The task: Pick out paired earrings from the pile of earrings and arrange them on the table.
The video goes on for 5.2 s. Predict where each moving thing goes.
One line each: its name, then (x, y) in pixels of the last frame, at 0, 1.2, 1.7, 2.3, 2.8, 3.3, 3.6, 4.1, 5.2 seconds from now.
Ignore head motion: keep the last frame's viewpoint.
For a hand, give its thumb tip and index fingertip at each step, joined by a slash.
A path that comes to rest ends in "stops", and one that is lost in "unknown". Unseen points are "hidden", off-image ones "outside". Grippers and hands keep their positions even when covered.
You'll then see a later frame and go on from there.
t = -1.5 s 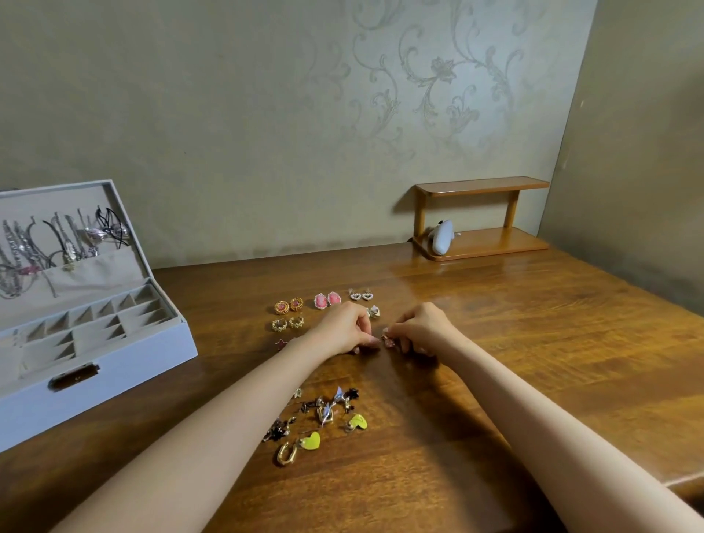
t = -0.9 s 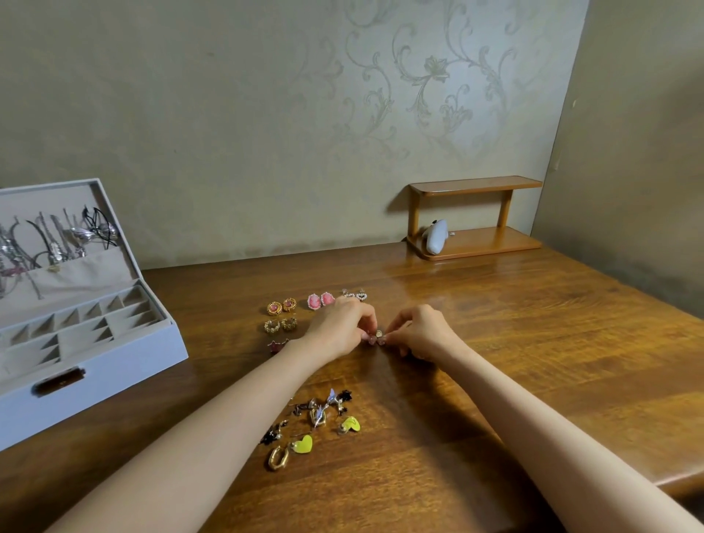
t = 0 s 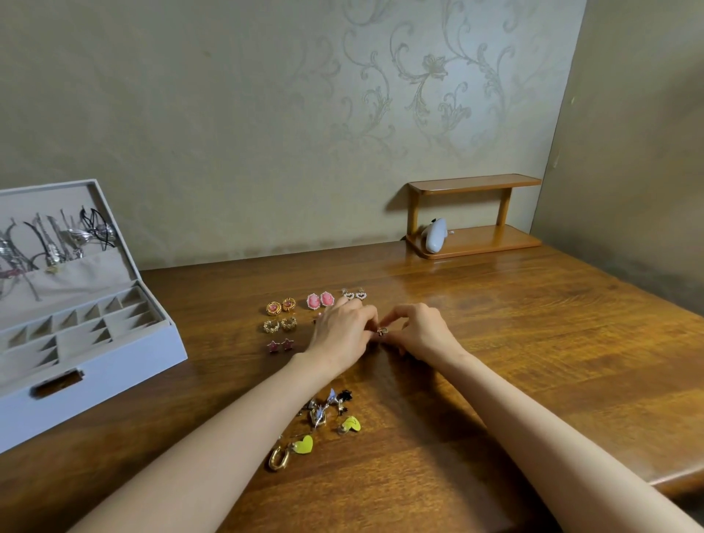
small pearl and gold earring: hidden hidden (256, 435) (256, 435) (256, 435) (255, 437) (255, 438) (265, 375) (268, 384)
small pearl and gold earring: (288, 396) (288, 396) (288, 396) (288, 396) (288, 396) (291, 392) (294, 389) (290, 375) (288, 383)
left hand: (374, 327)/(378, 321) (362, 322)/(366, 312) (331, 321)/(332, 313) (281, 360)/(282, 356) (264, 413)/(260, 406) (263, 441)/(264, 426) (265, 435)/(256, 431) (273, 365)/(271, 363) (279, 380)/(278, 374)
right hand: (372, 334)/(380, 327) (368, 333)/(371, 322) (379, 332)/(379, 327) (352, 357)/(349, 352) (289, 393)/(279, 385) (290, 380)/(288, 377) (298, 378)/(292, 375) (299, 367)/(280, 369) (288, 383)/(282, 368)

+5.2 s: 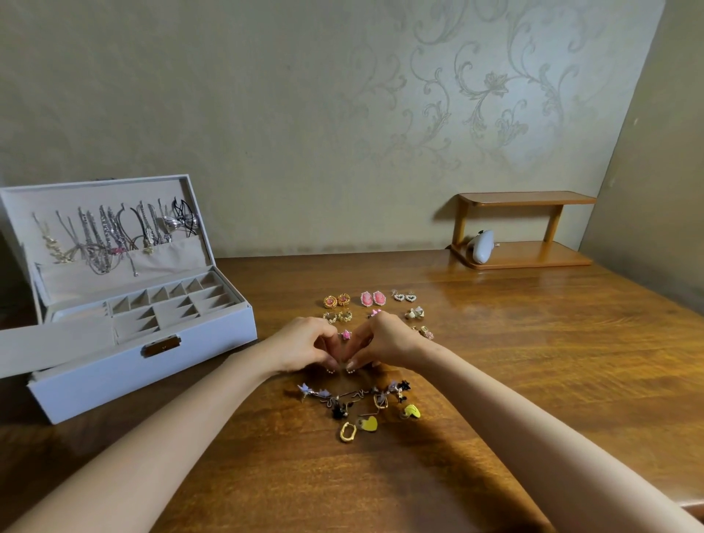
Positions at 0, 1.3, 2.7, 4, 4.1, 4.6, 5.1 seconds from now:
gold oval hoop earring: (348, 432) (348, 432) (350, 433) (361, 366) (364, 363) (377, 355) (380, 356)
gold oval hoop earring: (381, 401) (381, 401) (382, 402) (395, 363) (400, 357) (396, 355) (394, 359)
left hand: (341, 366)/(341, 360) (333, 345)/(339, 338) (361, 431)/(365, 405) (369, 357)/(376, 353) (372, 350)/(376, 347) (380, 350)/(369, 335) (369, 344)/(377, 339)
right hand: (350, 370)/(343, 355) (349, 350)/(350, 344) (385, 410)/(378, 397) (395, 360)/(393, 354) (401, 353)/(394, 350) (404, 346)/(390, 333) (398, 358)/(388, 350)

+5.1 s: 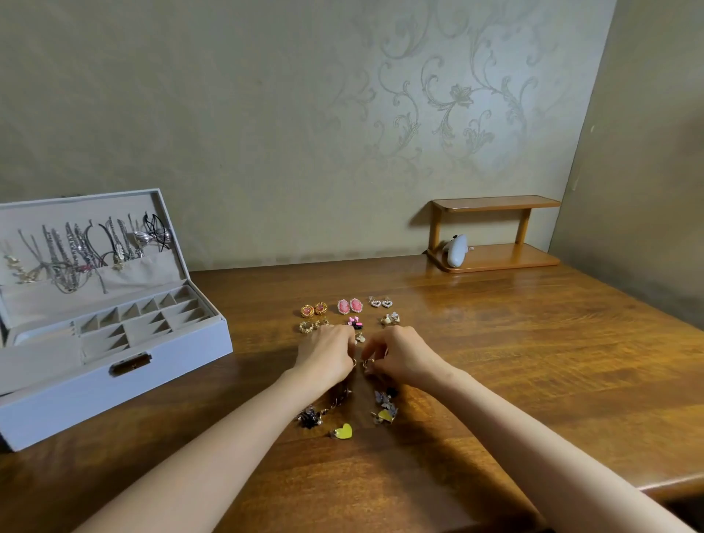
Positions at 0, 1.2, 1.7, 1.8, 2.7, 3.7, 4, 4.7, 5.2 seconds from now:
yellow heart earring: (343, 432) (343, 432) (343, 432) (343, 432) (344, 430) (334, 423) (350, 398) (395, 369) (396, 367)
yellow heart earring: (385, 415) (385, 415) (385, 415) (385, 415) (362, 431) hidden hidden (421, 369) (418, 369)
left hand: (344, 351)/(352, 346) (356, 349)/(357, 332) (343, 359)/(340, 349) (338, 376)/(337, 368) (342, 431)/(335, 407) (332, 394)/(335, 391) (351, 380)/(346, 380) (396, 362)/(394, 360) (398, 365)/(398, 356)
right hand: (373, 364)/(363, 356) (372, 352)/(360, 349) (380, 371)/(374, 366) (383, 378)/(375, 375) (365, 405)/(352, 400) (337, 409)/(341, 409) (364, 374)/(367, 375) (423, 364)/(426, 364) (419, 370)/(411, 355)

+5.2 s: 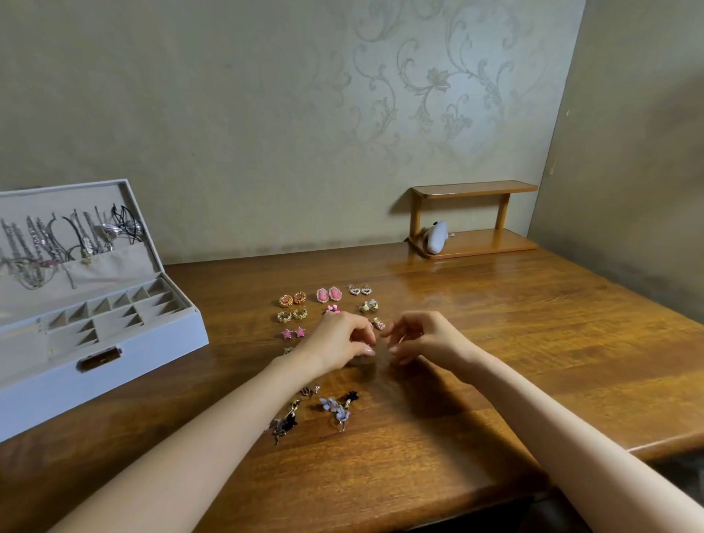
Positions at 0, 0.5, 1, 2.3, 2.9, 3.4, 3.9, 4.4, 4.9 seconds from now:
yellow heart earring: (393, 353) (391, 353) (392, 354) hidden hidden hidden (380, 342) stops
lavender flower dangle earring: (253, 423) (253, 423) (253, 423) (253, 423) (240, 435) (265, 405) (277, 383) hidden hidden
lavender flower dangle earring: (334, 409) (334, 409) (334, 409) (334, 409) (318, 433) (320, 394) (291, 393) (275, 409) (298, 371)
dark metal squiggle earring: (310, 390) (310, 390) (310, 390) (310, 390) (310, 390) (310, 390) (306, 396) (310, 427) (310, 427)
left hand: (374, 350)/(374, 342) (376, 340)/(378, 336) (370, 335)/(379, 329) (329, 374)/(324, 366) (278, 439)/(268, 413) (270, 402)/(267, 397) (267, 369)/(284, 366) (271, 392)/(271, 393) (280, 379)/(283, 382)
right hand: (394, 355)/(386, 340) (396, 353)/(384, 335) (390, 353)/(391, 346) (340, 383)/(337, 380) (320, 398)/(327, 395) (320, 364)/(321, 361) (313, 371)/(297, 371) (305, 393)/(289, 388) (315, 365)/(304, 354)

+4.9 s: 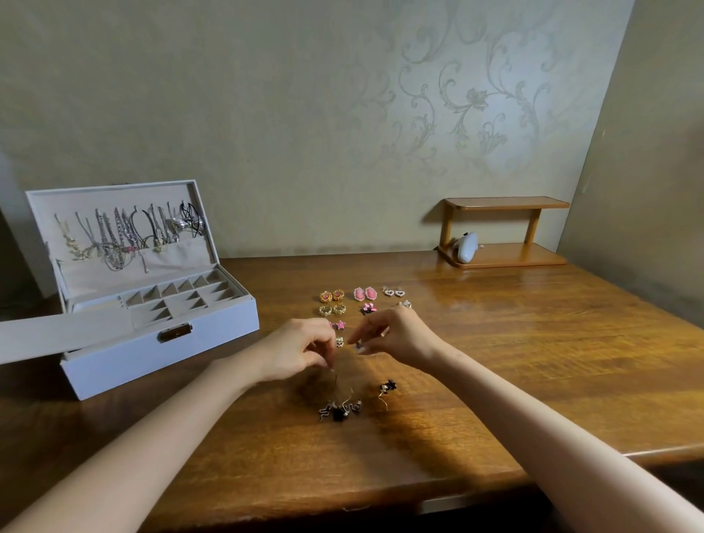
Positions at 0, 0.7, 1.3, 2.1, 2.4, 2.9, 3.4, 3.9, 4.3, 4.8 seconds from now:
lavender flower dangle earring: hidden (314, 375) (318, 377) (322, 374) (325, 367) (329, 374) (323, 368) (326, 365) (329, 365) (328, 359)
lavender flower dangle earring: (360, 347) (356, 342) (357, 361) (358, 371) (359, 374) (352, 377) (352, 364) (351, 373) (348, 373) (342, 358)
left hand: (328, 362)/(332, 365) (330, 360)/(314, 352) (329, 352)/(321, 355) (319, 357)/(330, 348) (321, 348)/(328, 342) (333, 367)/(329, 362) (335, 349)/(329, 343) (316, 376)/(321, 362) (327, 389)/(335, 352) (328, 371)/(329, 347)
right hand: (359, 353)/(349, 342) (358, 343)/(352, 335) (360, 365)/(357, 352) (342, 371)/(347, 364) (344, 352)/(356, 359) (355, 380)/(349, 372) (345, 348)/(356, 361) (371, 362)/(353, 374) (363, 372)/(346, 355) (361, 347)/(345, 339)

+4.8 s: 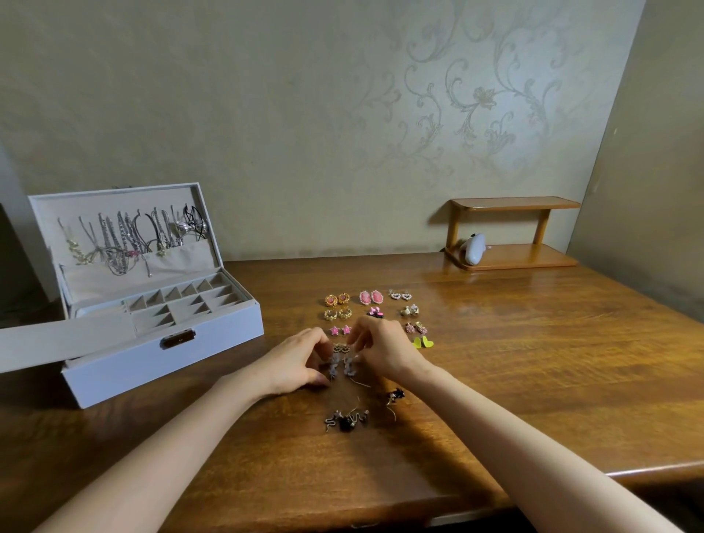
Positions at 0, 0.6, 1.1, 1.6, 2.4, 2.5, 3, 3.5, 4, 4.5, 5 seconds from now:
black flower dangle earring: (396, 396) (396, 396) (396, 396) (396, 396) (396, 396) (396, 396) (398, 395) (387, 374) (383, 368) (377, 365) (377, 365)
black flower dangle earring: (345, 423) (345, 423) (345, 423) (348, 421) (420, 411) (423, 412) (425, 405) (416, 401) (399, 370) (395, 367) (393, 366)
left hand: (334, 378)/(334, 353) (339, 385)/(340, 357) (338, 387)/(338, 357) (346, 419)/(341, 402) (343, 435)/(345, 422) (348, 441)/(349, 417) (409, 391)/(400, 372) (395, 363)/(386, 358) (388, 352)/(380, 347) (379, 367)/(374, 356) (378, 362)/(381, 345)
right hand: (367, 352)/(351, 345) (343, 389)/(348, 359) (344, 393)/(347, 364) (360, 405)/(353, 394) (401, 384)/(406, 383) (407, 386)/(414, 384) (429, 383)/(431, 378) (417, 405)/(411, 394) (394, 361)/(401, 358) (416, 375)/(411, 370) (397, 377)/(396, 362)

